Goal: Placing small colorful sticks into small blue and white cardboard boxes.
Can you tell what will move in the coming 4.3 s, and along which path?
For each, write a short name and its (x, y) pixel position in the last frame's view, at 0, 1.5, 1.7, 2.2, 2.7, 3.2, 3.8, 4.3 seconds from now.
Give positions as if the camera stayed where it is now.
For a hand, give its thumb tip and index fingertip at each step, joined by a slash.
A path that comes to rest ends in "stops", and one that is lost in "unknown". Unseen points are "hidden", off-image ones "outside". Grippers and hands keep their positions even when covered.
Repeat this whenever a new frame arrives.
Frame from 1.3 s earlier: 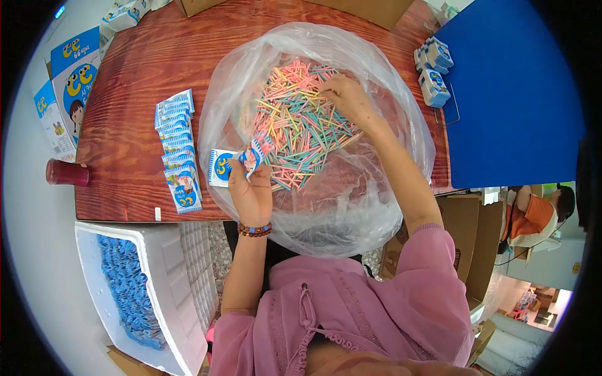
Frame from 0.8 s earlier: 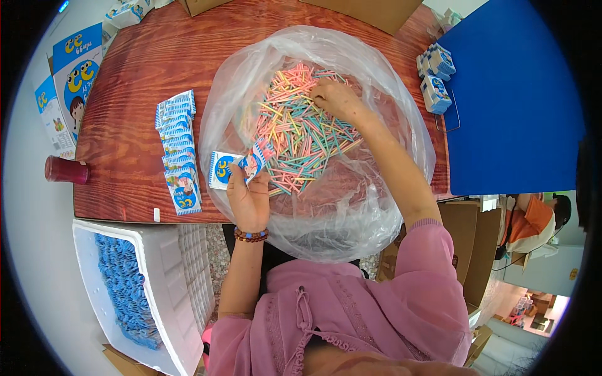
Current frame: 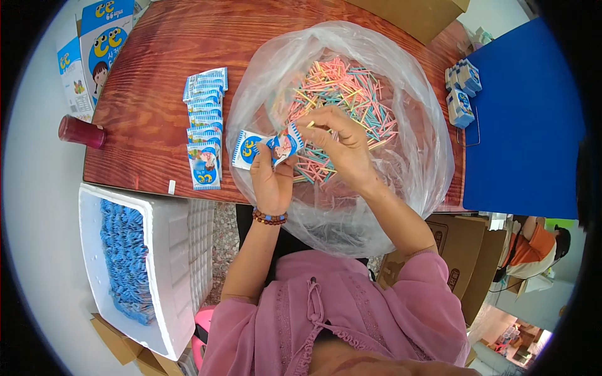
blue and white candy packet: (285, 144) (210, 167) (205, 171) stops
blue and white candy packet: (249, 150) (249, 150) (249, 150) (258, 153) (258, 151) (269, 145) (283, 148) (292, 155)
left hand: (258, 145)/(274, 143) (212, 184)/(198, 176) (214, 185)/(196, 178) (218, 180)/(200, 170) (251, 142)/(241, 130) (254, 144)/(256, 141) (257, 144)/(267, 146) (268, 151)/(278, 151)
right hand: (306, 134)/(302, 130) (212, 144)/(221, 141) (261, 147)/(272, 137) (278, 143)/(285, 142) (277, 138)/(275, 134) (285, 140)/(283, 141) (306, 160)/(296, 141) (363, 96)/(360, 91)

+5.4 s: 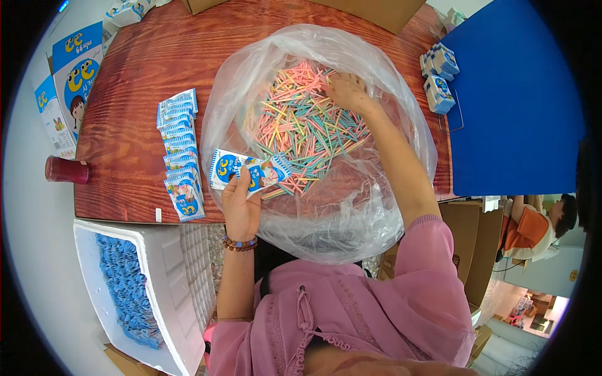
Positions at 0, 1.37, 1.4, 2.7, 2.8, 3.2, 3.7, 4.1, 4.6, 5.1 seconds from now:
blue and white candy packet: (264, 175) (264, 171) (264, 171) (273, 161) (274, 162) (261, 159) (257, 164) (253, 165) (254, 167) (248, 166)
bunch of pink candy sticks: (330, 83) (325, 96) (326, 94) (307, 142) (306, 141) (271, 140) (265, 144) hidden hidden hidden
few yellow candy sticks: hidden hidden hidden hidden hidden hidden hidden (329, 93) (271, 147) hidden
left hand: (241, 170)/(251, 167) (244, 170)/(254, 165) (243, 169)/(254, 165) (251, 159)/(266, 156) (250, 159)/(265, 155) (243, 159)/(256, 152) (233, 170)/(247, 158) (232, 169)/(244, 157) stops
right hand: (329, 87)/(334, 81) (319, 98)/(316, 99) (322, 96)/(318, 97) (308, 139)/(305, 134) (305, 138)/(299, 132) (280, 143)/(265, 122) (335, 95)/(330, 92) (338, 91)/(336, 88) (285, 137)/(283, 133) (274, 163)/(265, 153)

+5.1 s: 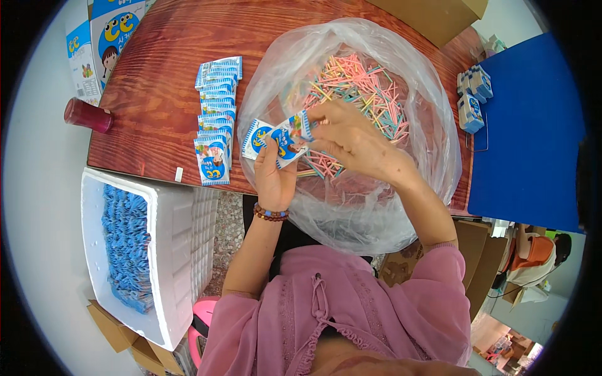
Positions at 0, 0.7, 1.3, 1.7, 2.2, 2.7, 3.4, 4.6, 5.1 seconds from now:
blue and white candy packet: (290, 139) (287, 144) (212, 162) stops
blue and white candy packet: (259, 140) (259, 140) (259, 140) (269, 147) (272, 145) (275, 140) (281, 130) (305, 147) (298, 147)
left hand: (268, 139)/(279, 131) (282, 153)/(273, 136) (218, 180)/(208, 175) (218, 181)/(207, 176) (233, 163)/(222, 153) (263, 134)/(251, 122) (271, 124)/(267, 121) (278, 136)/(288, 137) (270, 142)/(282, 144)
right hand: (318, 141)/(312, 129) (307, 133)/(305, 132) (261, 135)/(269, 126) (283, 143)/(291, 135) (285, 134)/(285, 133) (287, 130)/(290, 129) (297, 126)/(295, 124) (325, 162)/(321, 156) (393, 98)/(396, 99)

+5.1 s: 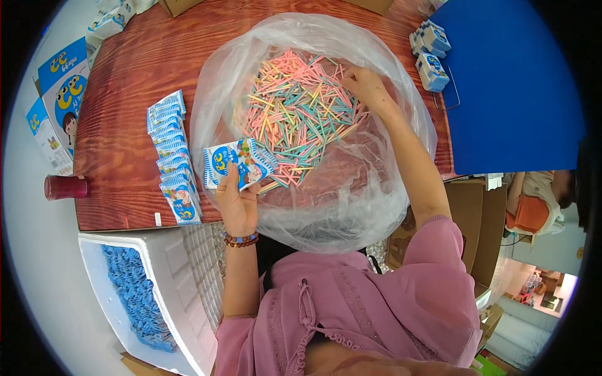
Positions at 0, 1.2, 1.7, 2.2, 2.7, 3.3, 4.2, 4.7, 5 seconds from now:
blue and white candy packet: (252, 164) (250, 167) (249, 169) (254, 168) (258, 166) (264, 151) (266, 153) (258, 155) (259, 157)
bunch of pink candy sticks: hidden hidden hidden (310, 60) (314, 81) (316, 95) (277, 135) (275, 143) (274, 144)
left hand: (228, 166)/(239, 165) (228, 167)/(240, 165) (230, 171)/(235, 165) (234, 169)/(239, 163) (236, 166)/(244, 162) (241, 153)/(253, 156) (243, 151)/(257, 145) (234, 156)/(248, 155) (236, 157)/(247, 151)
right hand: (345, 81)/(349, 80) (294, 64)/(300, 54) (305, 68)/(300, 59) (310, 64)/(313, 63) (309, 87)/(308, 86) (317, 86)/(305, 88) (283, 139)/(269, 116) (326, 96)/(327, 96) (317, 102)/(320, 101)

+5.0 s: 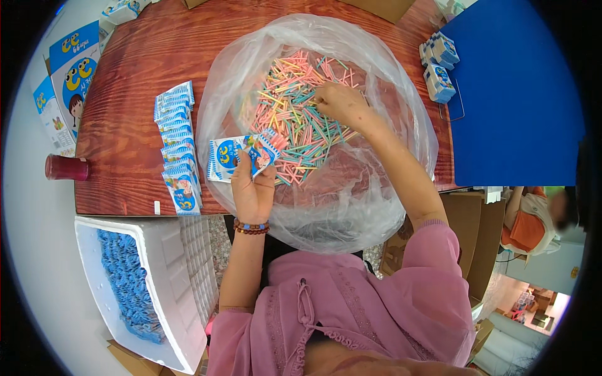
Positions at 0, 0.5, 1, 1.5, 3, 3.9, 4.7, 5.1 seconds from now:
blue and white candy packet: (262, 153) (258, 155) (261, 155) (261, 157) (262, 152) (254, 141) (251, 142) (238, 165)
few yellow candy sticks: hidden (320, 97) (326, 89) hidden (307, 109) hidden hidden hidden
left hand: (239, 152)/(251, 146) (238, 153)/(250, 147) (240, 155)/(252, 143) (240, 154)/(252, 143) (242, 149)/(255, 143) (231, 147)/(244, 133) (253, 149)/(233, 125) (238, 167)/(235, 161)
right hand: (323, 104)/(326, 103) (328, 104)/(332, 103) (329, 93)/(329, 91) (347, 114)/(338, 110) (314, 105)/(312, 104) (261, 136)/(251, 110) (280, 129)/(272, 125) (235, 152)/(235, 153)

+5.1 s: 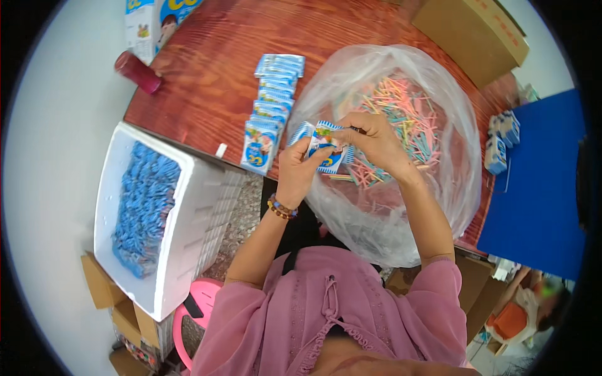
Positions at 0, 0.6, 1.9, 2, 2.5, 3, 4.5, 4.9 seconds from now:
blue and white candy packet: (328, 147) (264, 136) hidden hidden hidden hidden hidden hidden
batch of blue and white candy packets: (269, 113) (269, 113) (258, 137) (253, 137) (258, 140) (263, 130) (164, 252) (172, 249)
left hand: (325, 149)/(323, 142) (281, 144)/(238, 121) (276, 149)/(240, 135) (271, 148)/(236, 136) (276, 162)/(238, 152) (267, 161)/(247, 145) (172, 260)/(161, 256) (180, 259)/(169, 258)
right hand: (335, 134)/(333, 136) (272, 112)/(276, 112) (258, 133)/(260, 117) (253, 147)/(256, 117) (257, 147)/(256, 113) (263, 140)/(267, 110) (166, 255)/(159, 237) (160, 244)/(159, 239)

